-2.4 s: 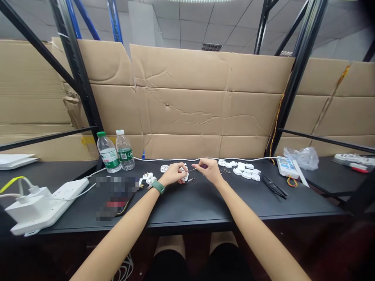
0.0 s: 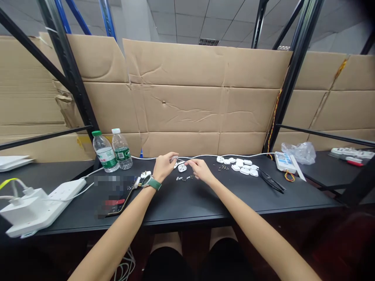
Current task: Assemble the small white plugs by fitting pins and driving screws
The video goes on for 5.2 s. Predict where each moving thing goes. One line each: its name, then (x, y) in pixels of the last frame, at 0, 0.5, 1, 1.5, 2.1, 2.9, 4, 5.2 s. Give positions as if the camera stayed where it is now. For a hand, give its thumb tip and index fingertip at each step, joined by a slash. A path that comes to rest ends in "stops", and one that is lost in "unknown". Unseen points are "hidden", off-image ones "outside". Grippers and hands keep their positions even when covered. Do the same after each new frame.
small purple-handled screwdriver: (189, 162) (189, 162) (193, 165) (192, 171) (196, 158) (193, 161) stops
small white plug: (175, 159) (176, 159) (181, 163) (178, 163) (186, 165) (186, 166) stops
left hand: (176, 159)/(179, 155) (177, 159)/(180, 155) (182, 159)/(183, 158) (181, 157)/(183, 159) (190, 168)/(190, 162) (192, 168)/(191, 163) stops
right hand: (189, 161)/(185, 165) (188, 163)/(189, 166) (196, 174)/(194, 174) (194, 175)/(193, 177) (192, 165)/(192, 163) (190, 166)/(191, 167) stops

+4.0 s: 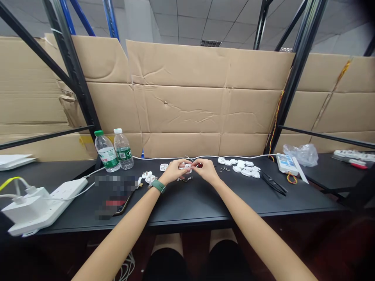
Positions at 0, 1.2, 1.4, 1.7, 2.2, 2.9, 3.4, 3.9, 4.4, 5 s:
small purple-handled screwdriver: (195, 162) (196, 164) (196, 164) (196, 164) (196, 164) (203, 156) (204, 156) (202, 158) (199, 164) (193, 161)
small white plug: (187, 167) (189, 168) (189, 168) (189, 168) (188, 173) (185, 171) (187, 171) (187, 172) (184, 168) (176, 161)
left hand: (193, 169)/(192, 164) (193, 171)/(194, 166) (194, 171)/(194, 166) (194, 171)/(194, 166) (194, 171)/(192, 169) (190, 167)/(188, 166) (193, 167)/(191, 167) (193, 169)/(191, 169) (188, 167)/(188, 166) (181, 160)/(183, 159)
right hand: (192, 167)/(192, 168) (193, 167)/(192, 168) (193, 167)/(193, 168) (193, 167)/(193, 168) (193, 170)/(195, 168) (198, 158)/(201, 152) (201, 155)/(201, 156) (198, 158)/(198, 158) (193, 163)/(203, 170) (193, 163)/(195, 160)

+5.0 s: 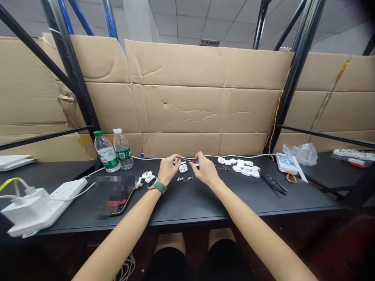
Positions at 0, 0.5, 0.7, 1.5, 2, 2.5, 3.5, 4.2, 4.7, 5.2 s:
small purple-handled screwdriver: (193, 161) (192, 161) (192, 161) (192, 163) (194, 161) (195, 159) (202, 157) (196, 161) (191, 164) (189, 169)
small white plug: (176, 161) (178, 159) (178, 160) (179, 159) (180, 159) (180, 159) (170, 161) (188, 168) (171, 155) (171, 156)
left hand: (181, 160)/(183, 159) (181, 159)/(183, 157) (181, 159)/(183, 157) (182, 158)/(183, 152) (182, 159)/(185, 155) (185, 160)/(186, 155) (173, 157)/(173, 160) (189, 175)/(192, 163) (177, 157)/(171, 153) (175, 158)/(170, 154)
right hand: (193, 162)/(195, 160) (194, 158)/(192, 167) (192, 161)/(194, 164) (193, 163)/(189, 164) (195, 163)/(196, 164) (197, 160)/(196, 163) (206, 166)/(199, 164) (195, 168)/(191, 168) (189, 176)/(185, 176) (185, 179)/(185, 179)

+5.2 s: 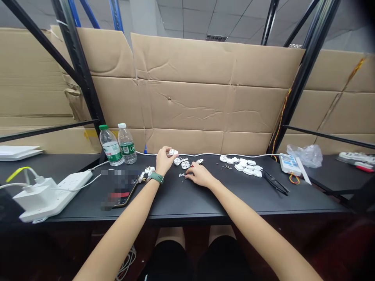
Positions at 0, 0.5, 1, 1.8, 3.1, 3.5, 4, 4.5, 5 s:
small purple-handled screwdriver: (191, 165) (194, 156) (197, 157) (202, 152) (195, 156) (201, 156) (221, 154) (219, 153) (215, 152)
small white plug: (173, 152) (177, 156) (187, 162) (188, 161) (187, 161) (190, 163) (211, 160) (208, 162) (208, 162)
left hand: (178, 155)/(172, 150) (182, 161)/(176, 152) (190, 168)/(190, 159) (190, 167)/(193, 156) (192, 164)/(191, 157) (194, 169)/(193, 161) (163, 161)/(165, 158) (160, 162)/(152, 165) (165, 157)/(162, 159)
right hand: (186, 176)/(186, 175) (189, 168)/(189, 168) (197, 158)/(195, 162) (195, 162)/(194, 164) (197, 163)/(187, 161) (194, 162)/(196, 167) (214, 158)/(213, 163) (217, 162)/(213, 158) (215, 158)/(209, 154)

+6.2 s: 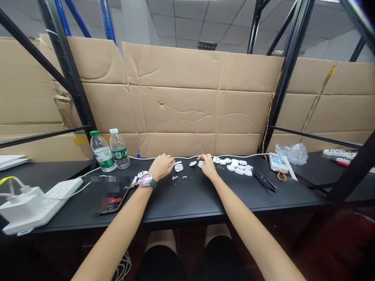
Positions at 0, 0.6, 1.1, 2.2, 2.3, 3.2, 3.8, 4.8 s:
small white plug: (146, 178) (146, 178) (148, 178) (152, 166) stops
left hand: (175, 162)/(172, 165) (149, 172)/(146, 171) (153, 176)/(150, 174) (150, 170)/(141, 169) (148, 174)/(142, 171) (142, 165)/(141, 166) (144, 173)/(144, 169) (146, 171)/(147, 167)
right hand: (204, 165)/(198, 160) (206, 157)/(203, 152) (200, 163)/(193, 164) stops

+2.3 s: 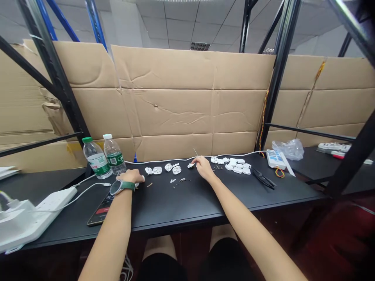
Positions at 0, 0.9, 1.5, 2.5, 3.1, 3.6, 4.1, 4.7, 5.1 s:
small purple-handled screwdriver: (197, 155) (196, 156) (197, 157) (196, 156) (196, 156) (196, 155) (187, 161) (192, 159) (195, 163)
small white plug: hidden (139, 168) (141, 172) hidden hidden (141, 165) (176, 162) (176, 163) (178, 167)
left hand: (145, 179)/(139, 175) (139, 169)/(138, 170) (141, 178)/(141, 174) (143, 176)/(145, 171) unknown
right hand: (199, 163)/(192, 164) (199, 164)/(191, 165) (198, 164)/(191, 166) (198, 163)/(191, 165) (198, 163)/(191, 165) (198, 163)/(191, 165) (181, 171)/(179, 168) (186, 169)/(185, 168) (193, 173)/(190, 172)

